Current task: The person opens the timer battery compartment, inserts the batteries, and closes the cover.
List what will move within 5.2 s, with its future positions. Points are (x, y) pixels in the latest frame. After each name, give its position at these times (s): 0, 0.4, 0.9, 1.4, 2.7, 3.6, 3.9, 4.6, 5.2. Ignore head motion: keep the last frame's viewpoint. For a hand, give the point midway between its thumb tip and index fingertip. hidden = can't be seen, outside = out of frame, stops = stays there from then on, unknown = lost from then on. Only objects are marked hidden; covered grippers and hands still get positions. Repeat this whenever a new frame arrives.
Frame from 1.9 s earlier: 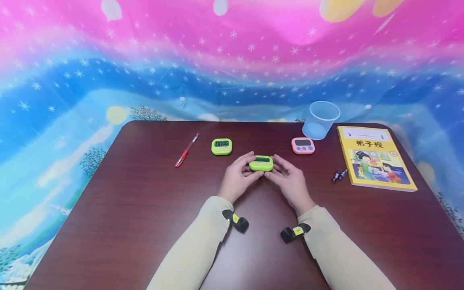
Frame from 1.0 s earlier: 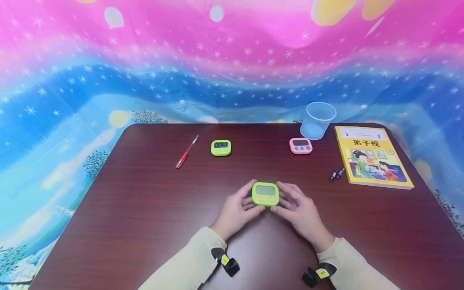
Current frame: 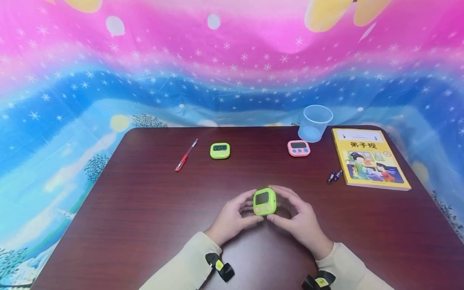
green digital timer: (265, 201) (267, 198) (268, 198) (266, 200) (263, 195) (264, 195) (270, 201) (262, 191) (272, 202)
green battery cover: hidden hidden hidden hidden (264, 204) (272, 202) (280, 202) (272, 188) (273, 191)
left hand: (263, 205) (269, 203) (270, 199) (271, 202) (261, 198) (265, 197) (269, 201) (263, 195) (267, 195)
right hand: (271, 203) (268, 202) (270, 202) (267, 204) (275, 197) (273, 193) (278, 194) (273, 193) (280, 191)

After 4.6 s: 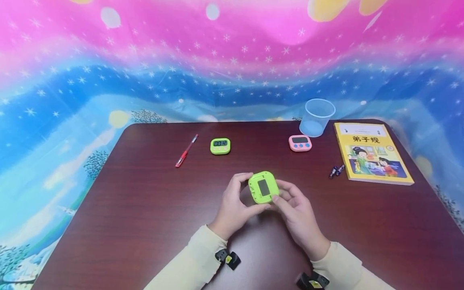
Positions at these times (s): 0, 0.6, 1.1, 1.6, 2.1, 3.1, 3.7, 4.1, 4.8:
green digital timer: (263, 188) (273, 198) (268, 202) (265, 203) (265, 203) (262, 202) (262, 203) (264, 202) (254, 194)
green battery cover: (273, 184) (275, 188) (265, 193) (264, 194) (264, 193) (262, 190) (262, 190) (268, 187) (288, 181)
left hand: (265, 191) (269, 192) (267, 195) (265, 194) (265, 193) (264, 192) (267, 200) (265, 201) (254, 194)
right hand: (275, 190) (281, 188) (273, 192) (270, 196) (269, 196) (266, 194) (269, 192) (275, 189) (295, 183)

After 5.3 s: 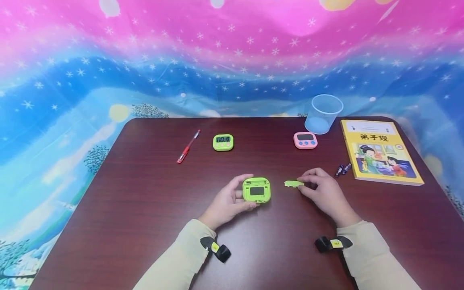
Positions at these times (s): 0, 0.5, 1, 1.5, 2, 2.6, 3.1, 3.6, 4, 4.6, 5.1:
dark AAA battery: (339, 170) (339, 170) (339, 170) (340, 170) (340, 170) (340, 170) (330, 164) (311, 161) (322, 163) (337, 169) (323, 164)
dark AAA battery: (347, 168) (347, 168) hidden hidden hidden hidden (346, 180) hidden hidden hidden hidden
right hand: (302, 184) (303, 182) (321, 168) (342, 166) (347, 166) (347, 172) (347, 180) (315, 163) (321, 163) (338, 169) (326, 160)

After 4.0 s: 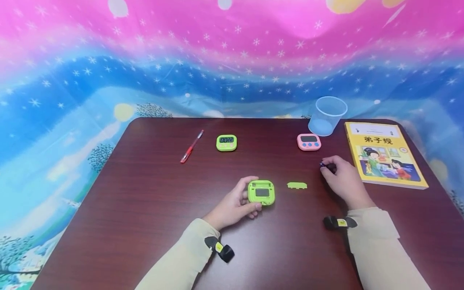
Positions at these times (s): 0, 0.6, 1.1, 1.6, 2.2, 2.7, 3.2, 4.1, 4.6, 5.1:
dark AAA battery: (326, 165) (341, 171) (327, 166) (296, 174) (270, 189) (268, 189) stops
left hand: (262, 193) (262, 193) (262, 192) (263, 193) (265, 196) stops
right hand: (325, 165) (341, 171) (330, 162) (301, 176) (277, 191) (278, 188) (277, 192) (280, 185) (292, 179) (301, 183)

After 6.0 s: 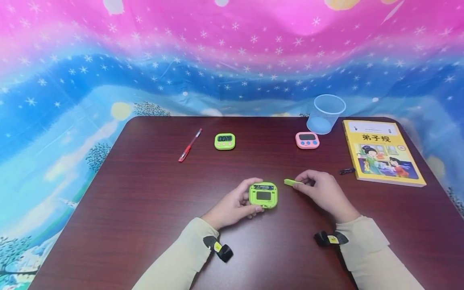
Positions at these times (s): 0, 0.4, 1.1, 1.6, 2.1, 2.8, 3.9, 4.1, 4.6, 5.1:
green battery cover: (293, 183) (285, 182) (271, 187) (266, 190) (265, 191) (263, 187) (262, 182) stops
left hand: (265, 197) (265, 196) (266, 197) (268, 200) (267, 201) (264, 186) (263, 180) stops
right hand: (298, 185) (291, 183) (280, 187) (273, 190) (268, 191) (266, 188) stops

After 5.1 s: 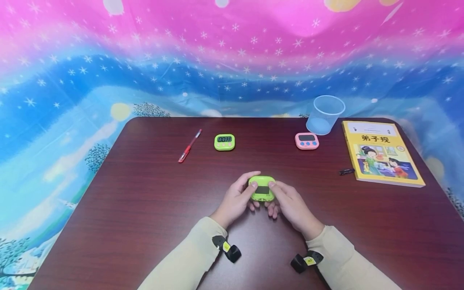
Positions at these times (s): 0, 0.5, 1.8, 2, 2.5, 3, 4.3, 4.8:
green battery cover: (262, 180) (259, 177) (258, 193) (258, 193) (256, 176) (261, 178) (265, 190) hidden
left hand: (261, 178) (261, 181) (267, 199) (267, 197) (256, 179) (260, 181) stops

